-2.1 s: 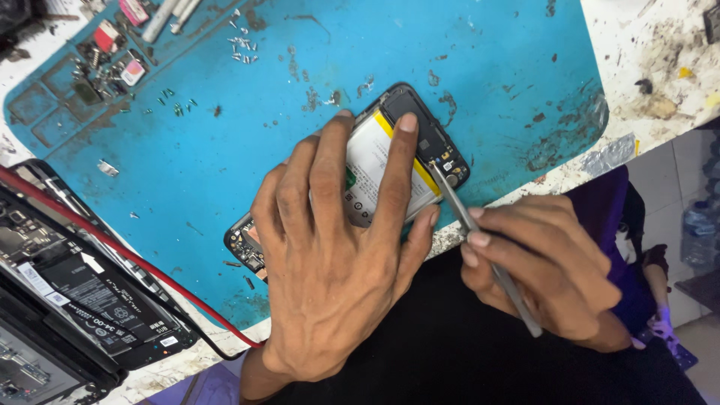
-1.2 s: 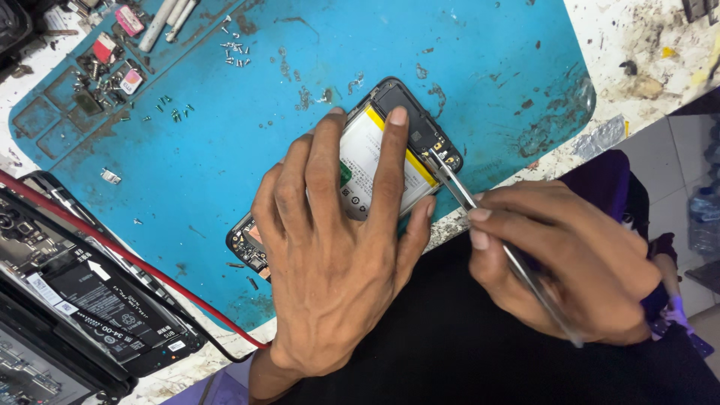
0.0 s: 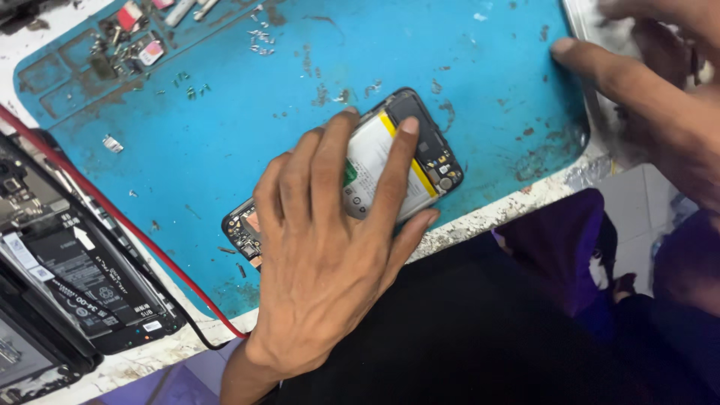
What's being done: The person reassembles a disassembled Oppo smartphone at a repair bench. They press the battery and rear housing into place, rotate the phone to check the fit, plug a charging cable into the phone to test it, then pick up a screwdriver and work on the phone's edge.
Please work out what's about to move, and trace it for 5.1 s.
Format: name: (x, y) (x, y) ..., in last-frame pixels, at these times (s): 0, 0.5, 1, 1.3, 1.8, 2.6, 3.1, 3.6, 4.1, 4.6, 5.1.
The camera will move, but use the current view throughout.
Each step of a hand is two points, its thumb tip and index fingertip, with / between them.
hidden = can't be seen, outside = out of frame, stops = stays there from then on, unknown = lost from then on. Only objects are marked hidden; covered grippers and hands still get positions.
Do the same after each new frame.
opened Oppo smartphone: (342, 186) (340, 194) (336, 196) (334, 192) (330, 186) (330, 190) (331, 190) (370, 238) (385, 297) (396, 297) (438, 298)
metal tweezers: (585, 51) (605, 59) stops
left hand: (430, 213)/(409, 127) (428, 237)/(406, 156) (428, 233)/(397, 151) (429, 236)/(404, 145) (432, 223)/(404, 143) (409, 212)/(414, 158) (408, 212)/(411, 156) (461, 305)/(454, 217) (439, 349)/(480, 355) (465, 366)/(479, 375) outside
right hand: (586, 99)/(558, 63) (462, 196)/(435, 142) (459, 195)/(437, 145) (451, 176)/(432, 137) (439, 169)/(421, 136) (475, 201)/(456, 174) (474, 204)/(454, 177) (482, 235)/(494, 230) (465, 323)/(515, 355) (514, 361)/(532, 354) (520, 334)/(522, 367)

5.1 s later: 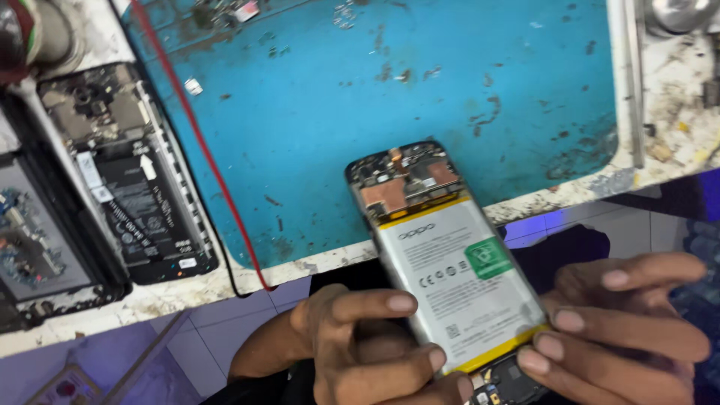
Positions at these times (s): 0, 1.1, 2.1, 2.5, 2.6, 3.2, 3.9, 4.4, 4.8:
opened Oppo smartphone: (450, 276) (427, 266) (426, 264) (424, 264) (426, 264) (428, 269) (441, 265) stops
left hand: (492, 369)/(495, 386) (432, 354)/(401, 356) (440, 355)/(407, 353) (446, 364)/(411, 355) (446, 360)/(410, 351) (453, 354)/(427, 366) (492, 368)/(440, 376) (503, 371)/(458, 368) (491, 361)/(466, 357)
right hand: (521, 322)/(520, 352) (486, 338)/(518, 339) (487, 349)/(505, 341) (472, 346)/(504, 344) (471, 345)/(502, 344) (497, 353)/(507, 355) (529, 348)/(538, 330) (521, 340)/(549, 327) (524, 343)/(537, 330)

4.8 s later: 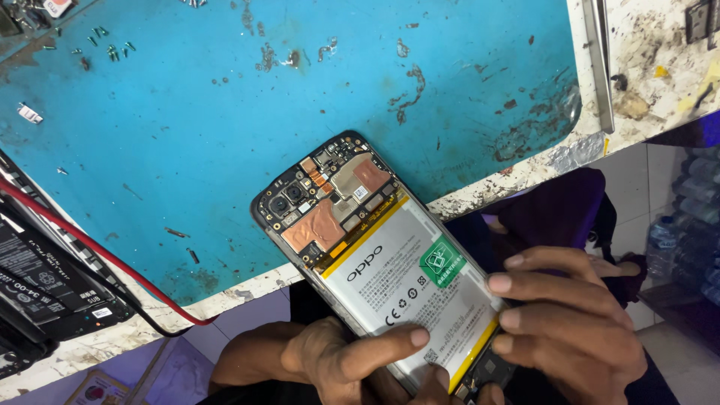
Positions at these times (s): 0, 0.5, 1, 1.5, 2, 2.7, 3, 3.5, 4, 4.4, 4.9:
opened Oppo smartphone: (390, 272) (396, 269) (397, 268) (398, 267) (397, 267) (397, 267) (397, 265) (389, 268) (395, 265) (400, 262) (404, 262)
left hand: (455, 370)/(429, 367) (446, 362)/(426, 379) (440, 354)/(418, 383) (443, 358)/(409, 394) (440, 353)/(411, 390) (440, 353)/(409, 389) (443, 353)/(412, 388) (470, 372)/(402, 391) (433, 352)/(394, 398) (438, 356)/(415, 343) (442, 358)/(418, 342)
right hand: (486, 351)/(502, 332) (482, 381)/(492, 348) (464, 364)/(484, 353) (478, 374)/(488, 353) (481, 372)/(487, 352) (467, 371)/(476, 353) (464, 374)/(479, 359) (460, 378)/(483, 351) (473, 372)/(483, 353) (474, 366)/(483, 351) (481, 363)/(494, 350)

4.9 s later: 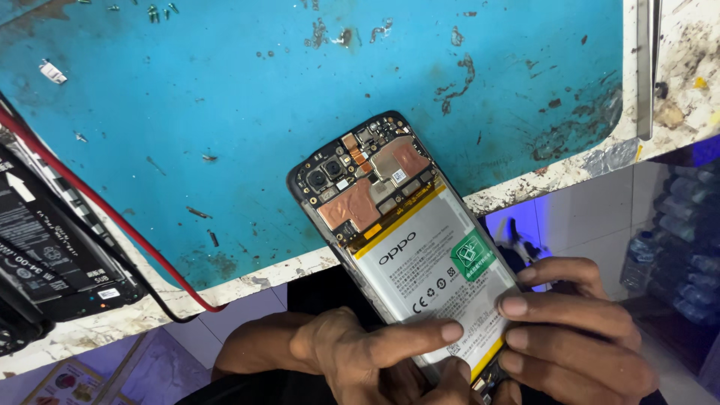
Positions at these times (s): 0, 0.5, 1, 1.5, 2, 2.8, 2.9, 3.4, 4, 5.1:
opened Oppo smartphone: (423, 259) (426, 260) (421, 257) (428, 274) (449, 283) (473, 285) (472, 285) (473, 292) (463, 290) (447, 295)
left hand: (458, 356)/(438, 339) (464, 355)/(443, 333) (463, 342)/(432, 385) (453, 371)/(455, 393) (492, 376)/outside (514, 388)/(555, 394) (521, 391)/(554, 397) (510, 399)/(553, 398) (499, 404)/outside outside
right hand: (500, 362)/(512, 350) (497, 359)/(511, 348) (489, 379)/(510, 363) (518, 369)/(532, 362) (538, 350)/(559, 348) (567, 342)/(588, 340) (567, 347)/(583, 344) (537, 384)/(578, 386) (510, 370)/(558, 378) (563, 377)/(572, 336)

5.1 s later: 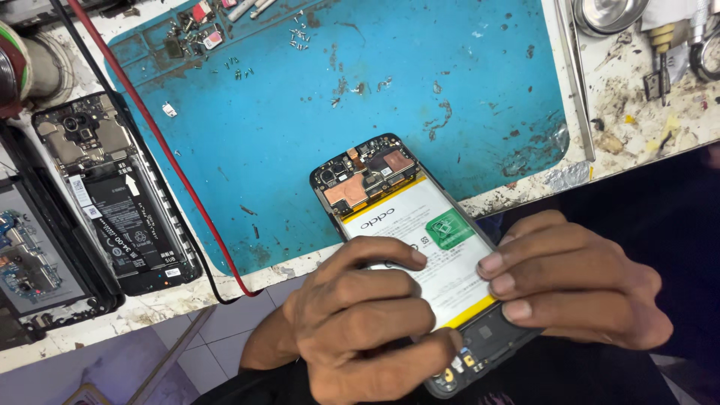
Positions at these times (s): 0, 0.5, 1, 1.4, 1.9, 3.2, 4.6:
opened Oppo smartphone: (423, 261) (413, 256) (410, 216) (476, 150) (401, 119) (432, 217) (447, 231)
left hand: (464, 345)/(455, 337) (455, 326)/(452, 335) (507, 308)/(495, 326) (462, 276)/(459, 218) (446, 221)/(449, 196) (402, 251)/(409, 202) (417, 267)/(427, 212)
right hand: (514, 326)/(522, 295) (496, 337)/(544, 267) (501, 317)/(549, 170) (514, 244)/(673, 137) (505, 199)/(573, 127) (495, 199)/(543, 96) (472, 184)/(547, 92)

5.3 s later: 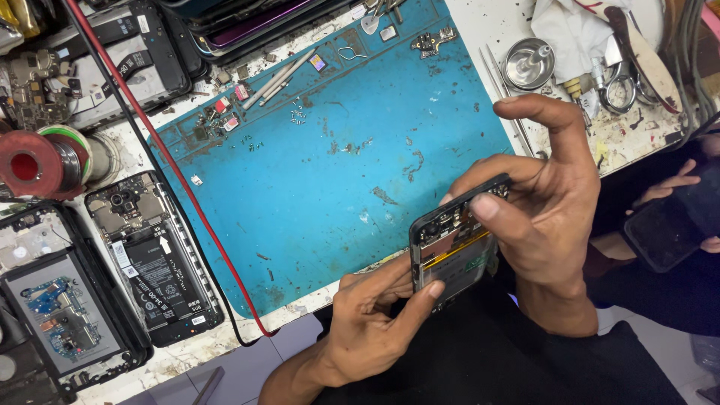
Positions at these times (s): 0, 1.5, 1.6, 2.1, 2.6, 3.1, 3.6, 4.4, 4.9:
opened Oppo smartphone: (456, 247) (464, 247) (427, 239) (476, 208) (440, 241) (446, 239) (409, 252) (438, 255) (439, 255)
left hand: (436, 288)/(433, 239) (436, 296)/(429, 253) (413, 278)/(405, 255) (448, 279)/(393, 242) (408, 239)/(351, 217) (368, 272)/(319, 212) (407, 275)/(413, 249) (436, 286)/(439, 257) (435, 285)/(433, 260)
right hand: (480, 195)/(511, 115) (488, 216)/(530, 131) (462, 275)/(514, 143) (557, 263)/(490, 213) (530, 230)/(415, 249) (496, 299)/(432, 201) (452, 260)/(475, 146) (424, 239)/(442, 144) (412, 246)/(434, 154)

